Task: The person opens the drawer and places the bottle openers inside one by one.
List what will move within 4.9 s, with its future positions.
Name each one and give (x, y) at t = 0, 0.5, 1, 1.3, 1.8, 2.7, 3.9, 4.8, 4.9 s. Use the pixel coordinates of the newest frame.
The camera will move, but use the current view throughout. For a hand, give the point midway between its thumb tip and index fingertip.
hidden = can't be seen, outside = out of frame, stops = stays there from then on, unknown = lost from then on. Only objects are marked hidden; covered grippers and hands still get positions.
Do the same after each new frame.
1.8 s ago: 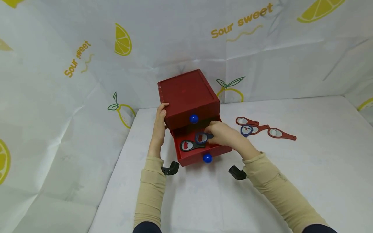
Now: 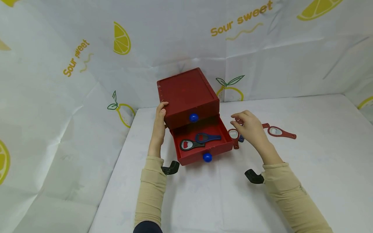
red bottle opener: (234, 137) (234, 137) (234, 136) (233, 138) (235, 133) (222, 128) (204, 141) (204, 146) (204, 146)
right hand: (237, 120) (241, 133) (240, 143) (243, 144) (247, 139) (236, 133) (214, 140) (217, 131) (219, 129)

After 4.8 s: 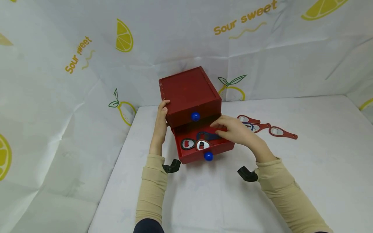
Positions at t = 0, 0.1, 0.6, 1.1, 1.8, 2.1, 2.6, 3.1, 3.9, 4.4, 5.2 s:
blue bottle opener: (249, 126) (249, 126) (249, 126) (249, 126) (245, 130) (245, 131) (248, 128) (244, 125) (221, 128) (214, 135) (212, 139)
right hand: (219, 130) (221, 128) (244, 121) (250, 128) (252, 133) (253, 135) (257, 133) (255, 132) (232, 133) (225, 135) (223, 134)

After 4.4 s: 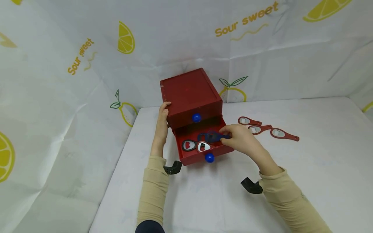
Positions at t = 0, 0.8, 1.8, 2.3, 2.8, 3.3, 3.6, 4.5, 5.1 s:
red drawer with blue knob: (206, 146) (206, 146) (206, 146) (206, 146) (204, 143) (201, 136) (199, 133) stops
right hand: (226, 137) (224, 136) (226, 157) (216, 165) (211, 156) (207, 143) (205, 137) (206, 133) (206, 141)

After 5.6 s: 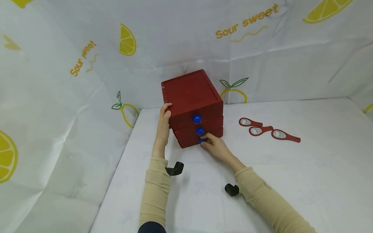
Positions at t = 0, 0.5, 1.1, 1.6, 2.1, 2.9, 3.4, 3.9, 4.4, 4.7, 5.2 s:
red drawer with blue knob: (200, 140) (201, 142) (204, 147) (205, 150) stops
right hand: (205, 142) (207, 147) (210, 157) (212, 164) (214, 168) (216, 166) (235, 156) (272, 136) (290, 135) (293, 138) (292, 140)

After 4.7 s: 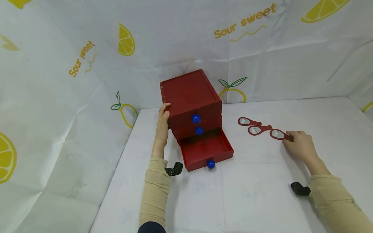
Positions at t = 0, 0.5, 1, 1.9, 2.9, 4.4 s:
red bottle opener: (282, 135) (282, 136) (282, 136) (273, 130) (225, 134) (196, 151)
right hand: (292, 137) (290, 139) (291, 140) (281, 134) (233, 137) (203, 151)

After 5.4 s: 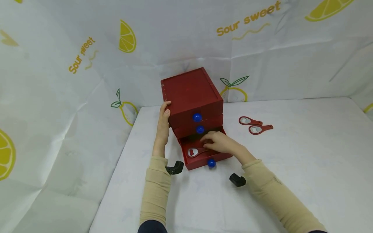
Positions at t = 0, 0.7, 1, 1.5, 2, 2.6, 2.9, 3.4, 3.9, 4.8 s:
red bottle opener: (260, 129) (260, 129) (260, 129) (259, 130) (259, 133) (258, 135) (257, 135) (255, 134) (242, 131) (212, 141)
right hand: (207, 145) (243, 129) (261, 126) (267, 130) (268, 132) (267, 137) (267, 138) (265, 137) (254, 133) (220, 143)

